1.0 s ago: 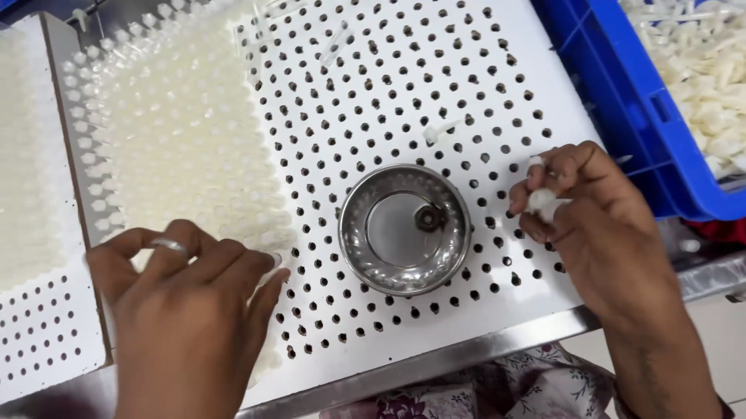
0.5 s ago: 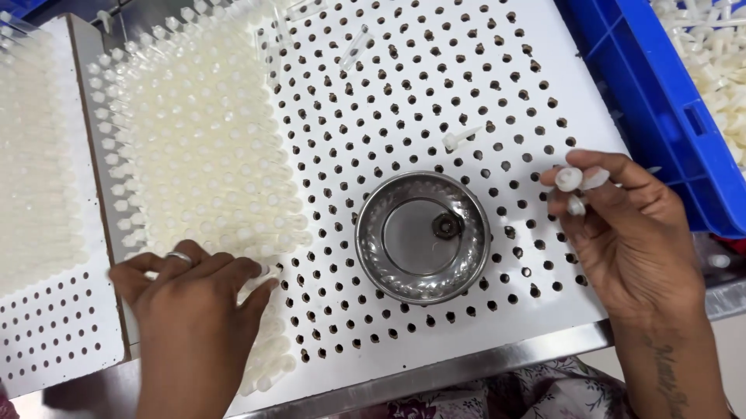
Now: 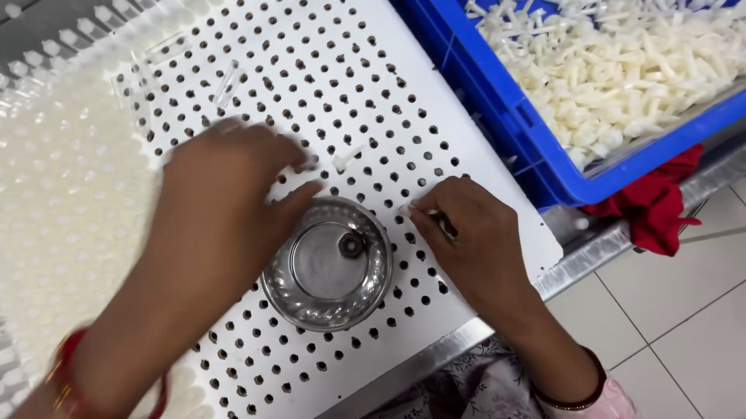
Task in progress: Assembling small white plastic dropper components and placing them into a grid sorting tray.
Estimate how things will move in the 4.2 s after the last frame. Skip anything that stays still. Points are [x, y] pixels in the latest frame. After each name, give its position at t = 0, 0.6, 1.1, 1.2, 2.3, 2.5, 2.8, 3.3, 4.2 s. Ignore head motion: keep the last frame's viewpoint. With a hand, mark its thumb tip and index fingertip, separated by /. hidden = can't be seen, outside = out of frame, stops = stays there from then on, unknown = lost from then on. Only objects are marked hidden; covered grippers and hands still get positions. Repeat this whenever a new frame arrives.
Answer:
bunch of white plastic dropper nozzles: [422, 213] [452, 214] [453, 219] [453, 226] [430, 299] [467, 229] [460, 218] [448, 227] [429, 243]
clear dropper tube with white cap: hidden [128, 49] [287, 260] [325, 296] [286, 356] [160, 383] [177, 359] hidden hidden
left hand: [310, 196]/[294, 176] [145, 64]/[129, 47] [282, 268]/[278, 256] [315, 326]/[328, 300] [289, 357]/[266, 347] [170, 390]/[155, 389] [182, 376]/[177, 363] [137, 133]/[124, 122] [299, 313]/[314, 285]
right hand: [411, 210]/[423, 207] [418, 211]/[424, 205] [423, 219]/[428, 210] [418, 224]/[423, 218] [396, 299]/[401, 287] [466, 245]/[444, 229] [462, 231]/[450, 222] [441, 243]/[435, 220] [427, 248]/[437, 236]

